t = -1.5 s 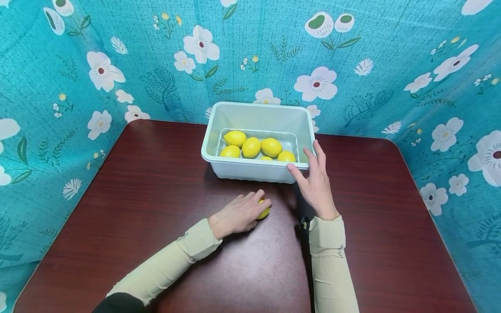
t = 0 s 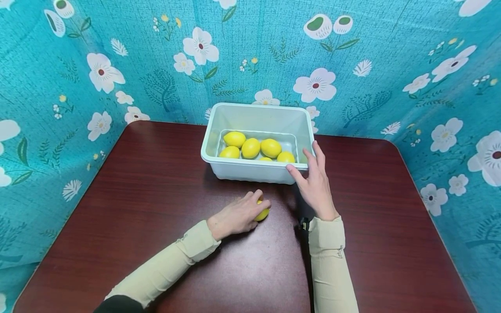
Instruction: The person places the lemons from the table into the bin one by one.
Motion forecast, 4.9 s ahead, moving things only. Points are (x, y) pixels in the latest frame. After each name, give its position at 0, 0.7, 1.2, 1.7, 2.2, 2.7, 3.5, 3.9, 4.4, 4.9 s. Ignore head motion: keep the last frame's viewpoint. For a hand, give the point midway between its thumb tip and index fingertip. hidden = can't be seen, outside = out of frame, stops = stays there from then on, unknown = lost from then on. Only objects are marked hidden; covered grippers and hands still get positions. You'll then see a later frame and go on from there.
yellow lemon: (261, 210) (260, 210) (260, 209) (262, 206) (263, 205) (263, 203) (264, 199) (265, 197) (265, 188) (264, 175)
left hand: (265, 216) (266, 214) (267, 213) (269, 209) (269, 207) (270, 206) (270, 203) (272, 200) (273, 192) (273, 179)

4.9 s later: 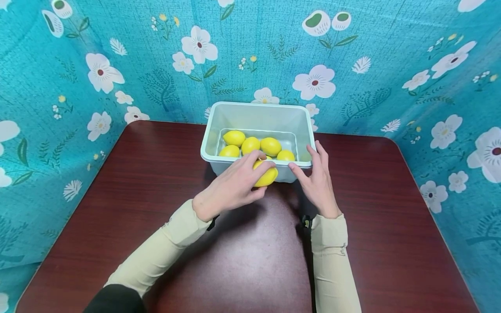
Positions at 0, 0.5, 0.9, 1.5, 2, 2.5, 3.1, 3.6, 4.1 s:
yellow lemon: (264, 173) (260, 155) (258, 140) (266, 133) (274, 133) (277, 135) stops
left hand: (272, 177) (270, 157) (271, 140) (278, 135) (284, 137) stops

